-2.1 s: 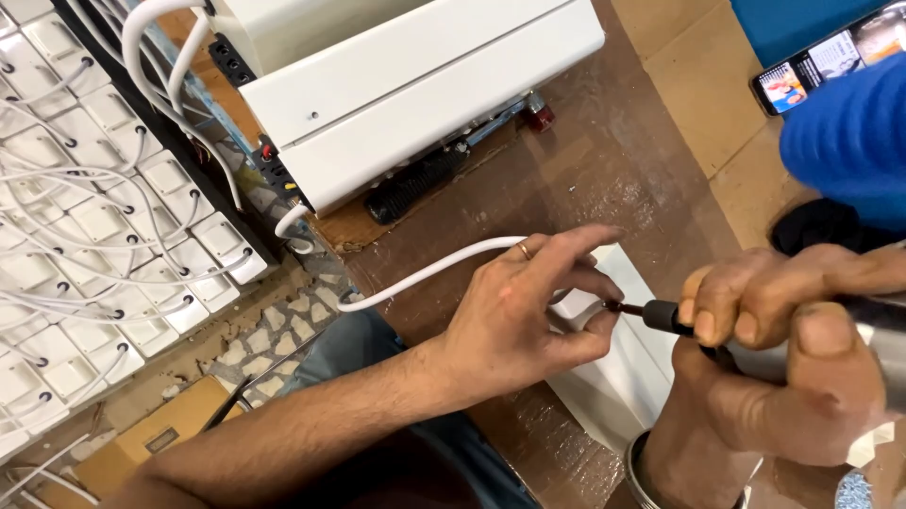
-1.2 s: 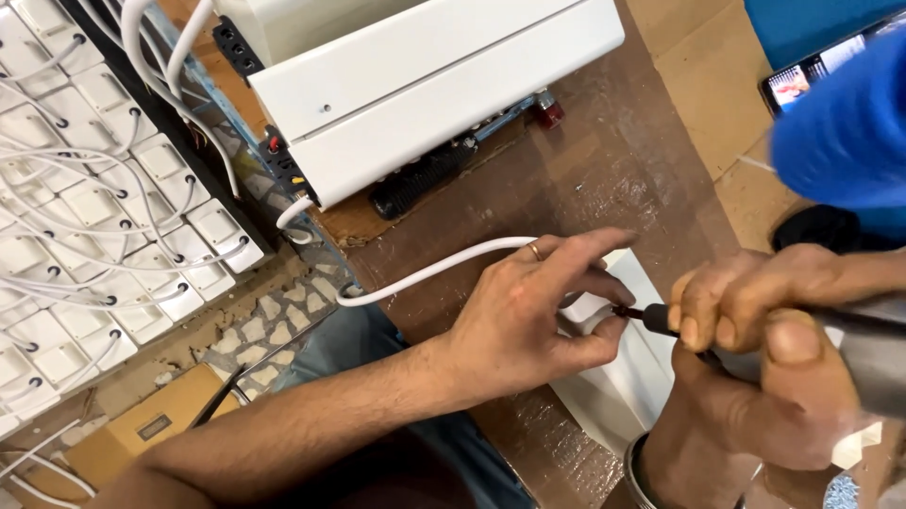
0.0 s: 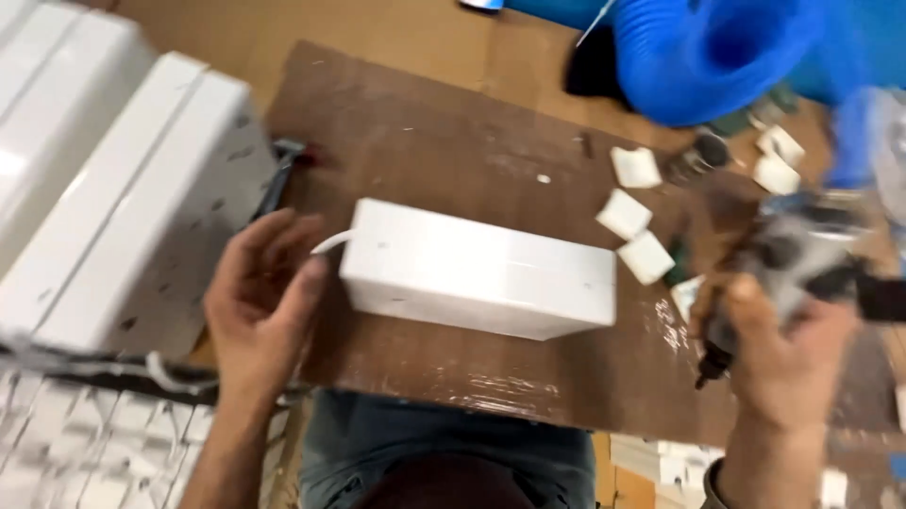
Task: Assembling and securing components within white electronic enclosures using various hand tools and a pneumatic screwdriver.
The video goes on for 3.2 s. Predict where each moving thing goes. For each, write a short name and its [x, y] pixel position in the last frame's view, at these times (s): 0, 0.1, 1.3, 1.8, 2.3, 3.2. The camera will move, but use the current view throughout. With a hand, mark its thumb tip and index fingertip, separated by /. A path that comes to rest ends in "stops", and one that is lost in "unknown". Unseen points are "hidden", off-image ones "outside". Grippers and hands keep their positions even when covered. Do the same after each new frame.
white metal enclosure with cable: [478, 271] [478, 271] [494, 267] [475, 288] [439, 365] [443, 297]
pneumatic screwdriver with blue hose: [772, 276] [761, 288] [597, 298] stops
left hand: [324, 268]/[297, 216] [338, 252]/[312, 206] [398, 248]/[363, 190] [380, 279]/[344, 217] [338, 362]/[338, 364] [346, 285]/[346, 248]
right hand: [738, 283]/[740, 270] [724, 286]/[727, 287] unknown

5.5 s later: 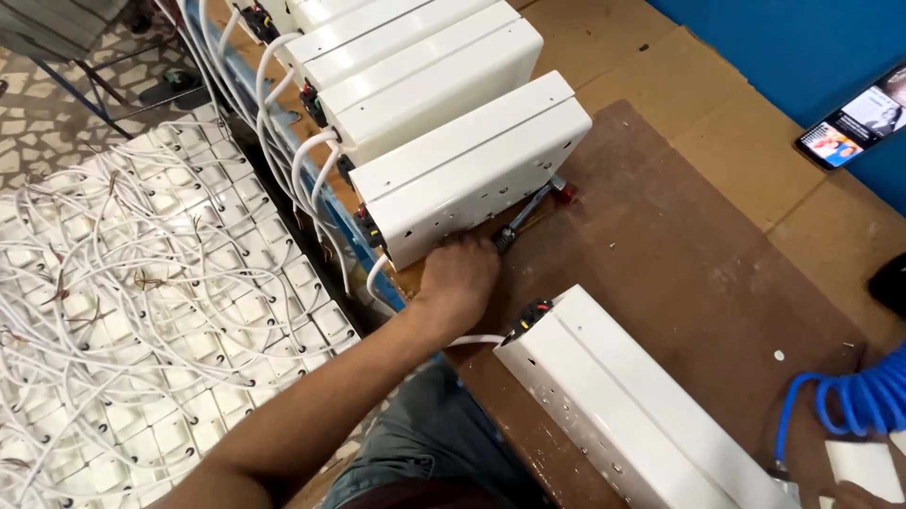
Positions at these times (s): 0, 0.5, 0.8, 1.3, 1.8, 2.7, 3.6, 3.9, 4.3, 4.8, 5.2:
white metal enclosure with cable: hidden [652, 451] [595, 427] [583, 400] [544, 357] [608, 411] [597, 412] [587, 414] [582, 397] [583, 405] [596, 415]
pneumatic screwdriver with blue hose: [786, 492] [786, 492] [786, 492] [786, 492] [786, 492] [786, 492] [786, 492] [786, 492] [786, 492] [786, 492] outside
red-tipped mallet with black grip: [510, 233] [694, 198] outside [804, 368] [723, 351] outside outside outside outside outside outside
left hand: [476, 270]/[477, 251] [597, 349]/[598, 280] outside/[630, 507] [694, 466]/[637, 430] [657, 437]/[623, 413] [671, 469]/[646, 423] [674, 445]/[655, 414] [665, 443]/[656, 415] [681, 437]/[679, 415] [690, 447]/[681, 426] [704, 464]/[702, 440]

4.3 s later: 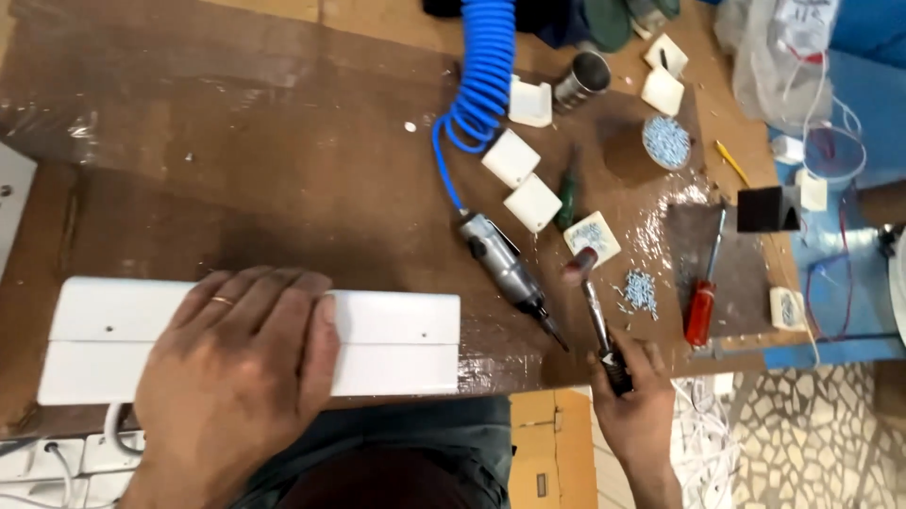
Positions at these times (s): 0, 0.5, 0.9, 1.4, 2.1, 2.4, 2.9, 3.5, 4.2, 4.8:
white metal enclosure with cable: [255, 341] [265, 344] [282, 341] [275, 329] [275, 335] [281, 326] [294, 330] stops
pneumatic screwdriver with blue hose: [505, 269] [505, 269] [506, 263] [511, 280] [511, 280] [511, 280] [511, 280] [484, 260] [616, 426] [574, 406]
red-tipped mallet with black grip: [600, 328] [591, 322] [521, 323] stops
left hand: [324, 306]/[315, 284] [334, 309]/[322, 293] [349, 315]/[338, 291] [357, 298]/[344, 273] [361, 307]/[343, 278] [364, 307]/[341, 282] [436, 455]/[464, 427] [345, 438]/[378, 404] [385, 456]/[401, 430] [375, 452]/[397, 428]
right hand: [593, 357]/[613, 329] [586, 345]/[601, 318] [498, 286]/[524, 252] [601, 281]/[605, 271] [633, 298]/[631, 289] [622, 296]/[636, 284] [536, 437]/[541, 426] [489, 284]/[492, 236] [668, 390]/[654, 361] [630, 415]/[632, 376]

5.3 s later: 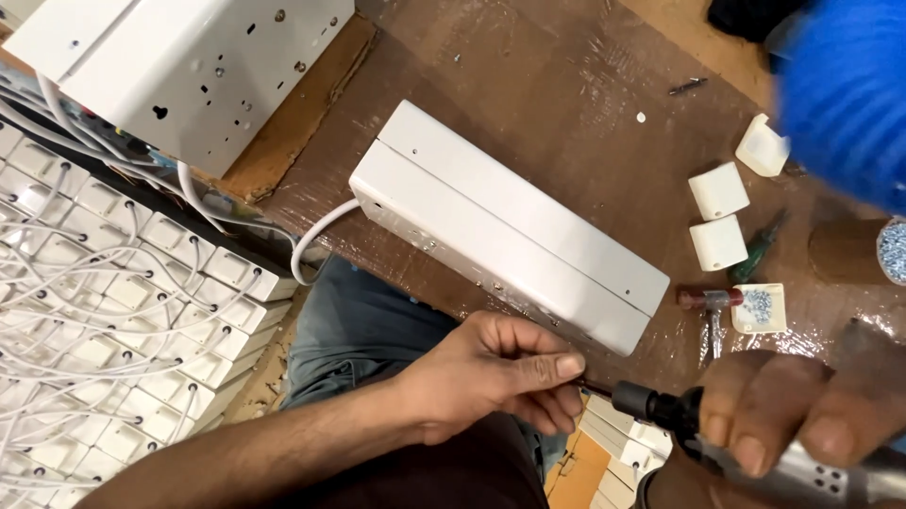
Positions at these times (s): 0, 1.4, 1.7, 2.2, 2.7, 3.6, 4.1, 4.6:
white metal enclosure with cable: [507, 230] [507, 230] [502, 237] [504, 236] [513, 233] [515, 233] [524, 224] [524, 216]
pneumatic screwdriver with blue hose: [786, 452] [881, 351] [864, 318] [840, 320] [839, 343] [843, 330] [863, 315] [765, 402]
left hand: [566, 358]/[578, 381] [612, 409]/[597, 350] [613, 368]/[619, 257] [596, 340]/[593, 269] [599, 320]/[588, 265] [599, 342]/[591, 270] [641, 347]/[660, 248] [459, 341]/[488, 315]
right hand: [845, 475]/[806, 437] [811, 366]/outside [894, 312]/[891, 239] [856, 322]/[856, 265] outside/[895, 308] outside outside/[898, 265] [782, 415]/[816, 415]

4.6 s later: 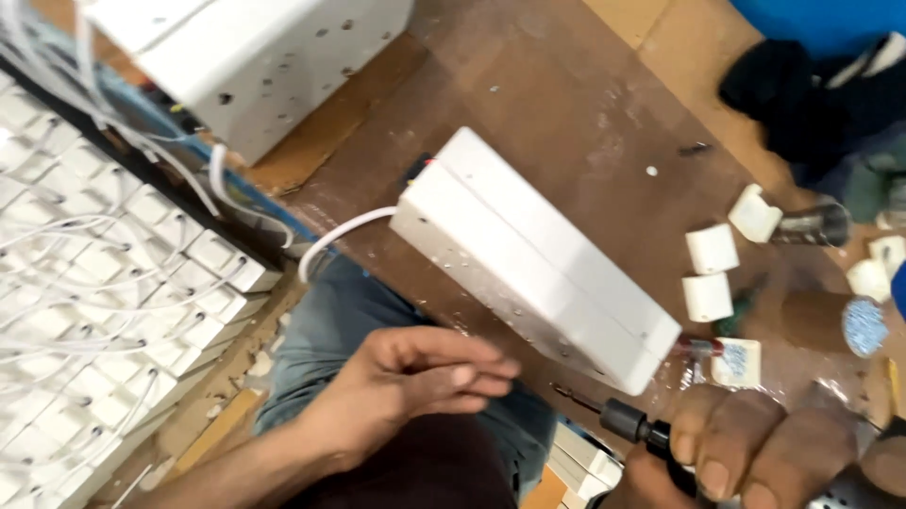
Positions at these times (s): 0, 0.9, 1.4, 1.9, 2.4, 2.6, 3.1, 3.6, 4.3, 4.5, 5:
white metal enclosure with cable: [532, 263] [532, 263] [532, 263] [526, 284] [543, 273] [545, 270] [537, 272] [537, 274] stops
pneumatic screwdriver with blue hose: [743, 474] [649, 384] [645, 382] [604, 209] [602, 146] [586, 144] [587, 169] [609, 181] [601, 179] [616, 184] [625, 185]
left hand: [463, 374]/[494, 353] [451, 340]/[476, 326] [446, 346]/[459, 331] [439, 229]/[414, 164] [463, 195]/[432, 115] [461, 194]/[437, 117] [470, 205]/[452, 178] stops
right hand: [758, 489]/[789, 493] [661, 393]/[685, 383] [587, 385]/[665, 364] [480, 266]/[549, 192] [603, 87]/[589, 91] [593, 79]/[579, 103] [509, 164]/[581, 139] [549, 226]/[534, 202] [529, 196]/[571, 135] [556, 230]/[566, 172] [553, 194]/[605, 152]

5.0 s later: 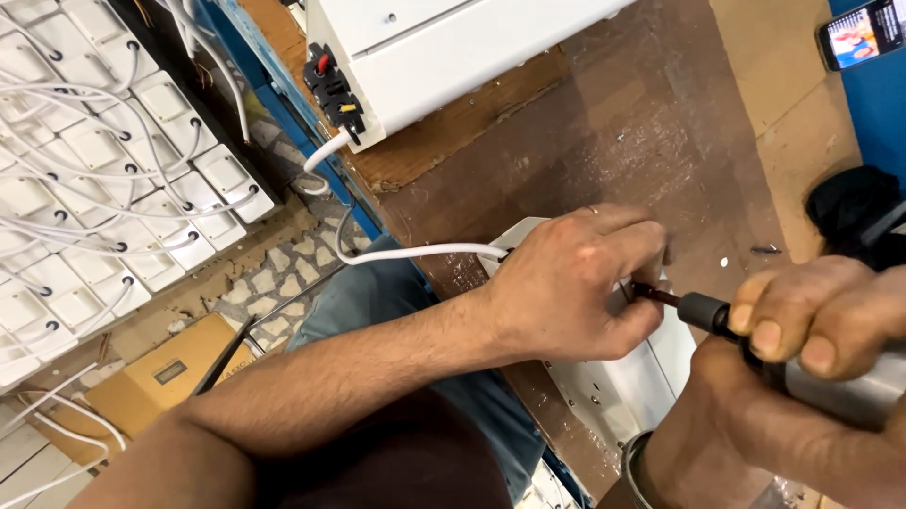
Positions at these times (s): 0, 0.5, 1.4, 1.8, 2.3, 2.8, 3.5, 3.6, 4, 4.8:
white metal enclosure with cable: [612, 353] [610, 354] [613, 356] [656, 398] [657, 420] [621, 389] [489, 362] [496, 375] [491, 368] [589, 333]
pneumatic screwdriver with blue hose: [810, 362] [807, 362] [809, 354] [896, 355] [737, 411] [651, 367] [646, 374] stops
left hand: [643, 304]/[637, 274] [642, 305]/[635, 277] [646, 299]/[643, 273] [664, 313]/[677, 292] [660, 342]/[703, 304] [641, 323]/[659, 244] [486, 258]/[444, 218] [503, 291]/[452, 249] [472, 320]/[424, 260] [528, 326]/[613, 223]
right hand: [716, 324]/[834, 341] [692, 340]/[807, 336] outside/[882, 372] outside [766, 437]/[811, 444] [672, 402]/[713, 403] [529, 465]/[504, 432] [569, 448]/[530, 410] [569, 448]/[538, 423] [553, 395]/[583, 379]

